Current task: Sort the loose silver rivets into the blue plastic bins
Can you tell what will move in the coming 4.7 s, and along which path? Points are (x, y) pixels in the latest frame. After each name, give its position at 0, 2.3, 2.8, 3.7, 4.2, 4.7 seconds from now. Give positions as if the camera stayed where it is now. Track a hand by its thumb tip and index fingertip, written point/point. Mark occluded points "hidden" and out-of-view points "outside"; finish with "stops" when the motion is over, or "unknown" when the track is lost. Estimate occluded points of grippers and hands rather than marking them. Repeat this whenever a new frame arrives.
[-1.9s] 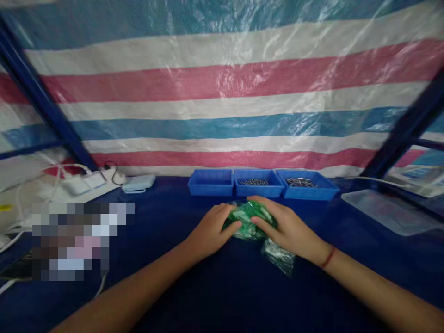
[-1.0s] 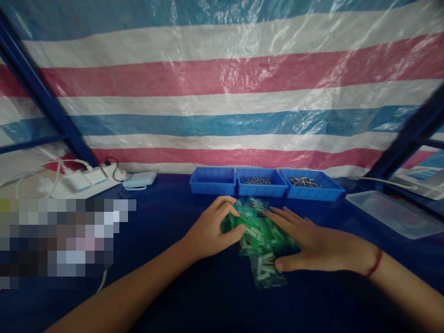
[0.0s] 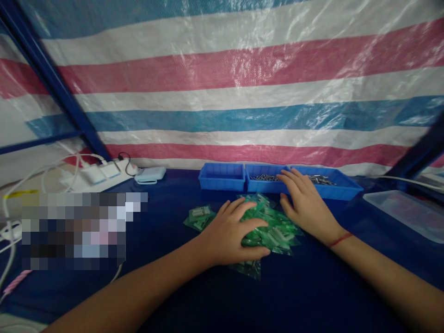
blue plastic bin: (267, 179) hidden hidden (352, 218) (305, 218) (307, 216)
pile of green plastic packets: (264, 228) (277, 234) (277, 234) (260, 222) (260, 227) (263, 230)
small batch of silver rivets: (264, 178) hidden hidden (314, 219) (281, 231) (291, 234)
left hand: (269, 257)/(268, 226) (286, 248)/(289, 220) (286, 232)/(285, 220) (259, 191)/(255, 190) (266, 200)/(264, 192) (281, 219)/(281, 208)

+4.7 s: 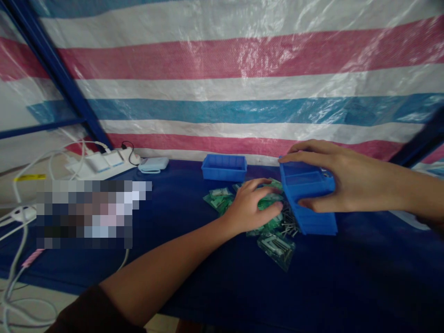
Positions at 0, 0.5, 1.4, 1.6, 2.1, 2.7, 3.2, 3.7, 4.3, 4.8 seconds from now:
blue plastic bin: (309, 196) (349, 146) (269, 165) (271, 165) (272, 169) (278, 171) stops
pile of green plastic packets: (264, 213) (264, 213) (264, 213) (264, 213) (264, 213) (264, 213) (270, 214) (272, 211) (278, 210) (278, 215)
small batch of silver rivets: (289, 222) (289, 222) (289, 222) (289, 222) (289, 222) (289, 222) (293, 221) (292, 212) (296, 215) (296, 221)
left hand: (281, 205)/(281, 195) (281, 212)/(284, 198) (282, 210)/(283, 199) (259, 183)/(264, 177) (233, 172)/(239, 170) (272, 197)/(273, 190) (275, 209)/(278, 200) (270, 202)/(273, 181) (282, 217)/(285, 192) (281, 216)/(284, 203)
right hand: (301, 198)/(280, 164) (343, 159)/(330, 103) (280, 171)/(281, 169) (284, 174)/(280, 173) (287, 179)/(281, 179) (282, 197)/(276, 184) (286, 199)/(274, 192) (289, 218)/(273, 197) (291, 219)/(274, 200) (353, 300)/(332, 255)

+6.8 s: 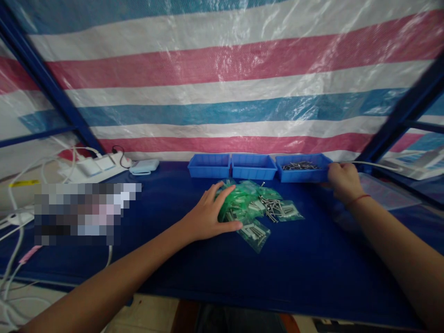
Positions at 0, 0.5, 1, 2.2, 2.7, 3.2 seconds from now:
blue plastic bin: hidden hidden (286, 165) (290, 175) (281, 179) (266, 174)
large batch of silver rivets: hidden hidden (273, 170) (273, 182) (259, 194) (257, 201)
left hand: (242, 227)/(233, 187) (265, 210)/(255, 169) (288, 191)/(266, 156) (261, 219)/(256, 179) (262, 222)/(255, 180) (262, 224)/(255, 182)

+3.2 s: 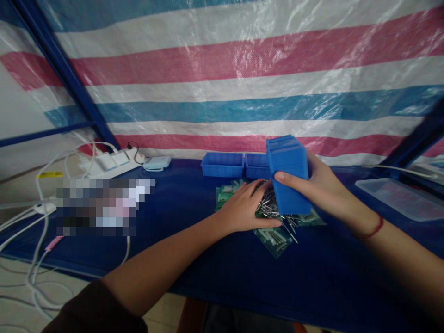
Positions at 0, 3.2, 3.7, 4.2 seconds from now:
blue plastic bin: (289, 175) (317, 168) (315, 168) (321, 168)
large batch of silver rivets: (272, 205) (272, 205) (272, 205) (264, 196)
left hand: (281, 227)/(274, 182) (277, 214)/(271, 187) (276, 209)/(272, 182) (253, 183)/(257, 176)
right hand: (273, 173)/(282, 150) (332, 165)/(349, 165) (333, 161)/(347, 156) (256, 209)/(257, 180)

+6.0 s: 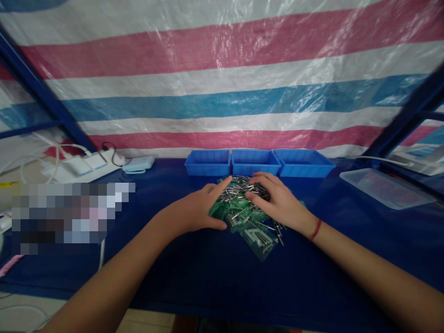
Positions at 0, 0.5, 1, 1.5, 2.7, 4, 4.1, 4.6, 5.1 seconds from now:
small green plastic packet: (219, 208) (220, 194) (223, 186) (238, 181) (241, 186) (211, 156) (213, 162) stops
left hand: (226, 224)/(232, 177) (212, 196)/(227, 170) (218, 178)/(220, 175) (232, 176)/(229, 179) (241, 184)/(239, 186) (206, 144)/(204, 149) (207, 147)/(201, 146) (210, 165)/(211, 164) (217, 197)/(219, 187)
right hand: (248, 193)/(248, 185) (244, 201)/(243, 182) (243, 203)/(241, 183) (246, 195)/(247, 187) (246, 197)/(246, 196) (257, 194)/(246, 177) (256, 194)/(246, 178) (252, 200)/(239, 185) (247, 205)/(236, 192)

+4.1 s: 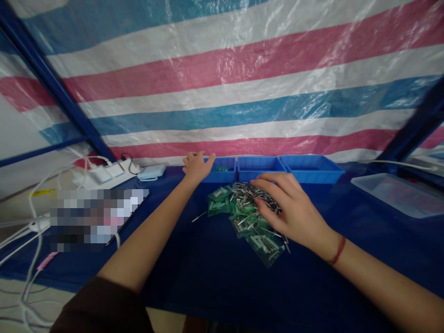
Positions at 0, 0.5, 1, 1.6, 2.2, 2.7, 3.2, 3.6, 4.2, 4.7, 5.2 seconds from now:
small green plastic packet: (219, 195) (219, 195) (217, 194) (248, 195) (249, 188) (240, 190) (241, 192) (198, 149) hidden hidden hidden
small green plastic packet: (219, 208) (219, 208) (219, 208) (219, 208) (219, 208) (219, 208) (219, 208) (219, 208) (219, 201) (228, 185) (246, 201)
left hand: (214, 155)/(208, 154) (217, 173)/(218, 172) (224, 203)/(226, 194) (246, 199)/(252, 197) (253, 190)/(251, 189) (249, 187)/(251, 191) (249, 193)/(250, 189) (200, 154)/(192, 144) (223, 213)/(222, 196) (236, 187)/(231, 186) (245, 179)/(256, 188)
right hand: (260, 201)/(250, 185) (256, 206)/(243, 192) (251, 211)/(241, 199) (250, 203)/(249, 199) (256, 199)/(260, 201) (260, 196)/(255, 182) (252, 201)/(256, 201) (258, 196)/(257, 185) (254, 203)/(250, 192) (248, 209)/(247, 197) (268, 199)/(255, 197)

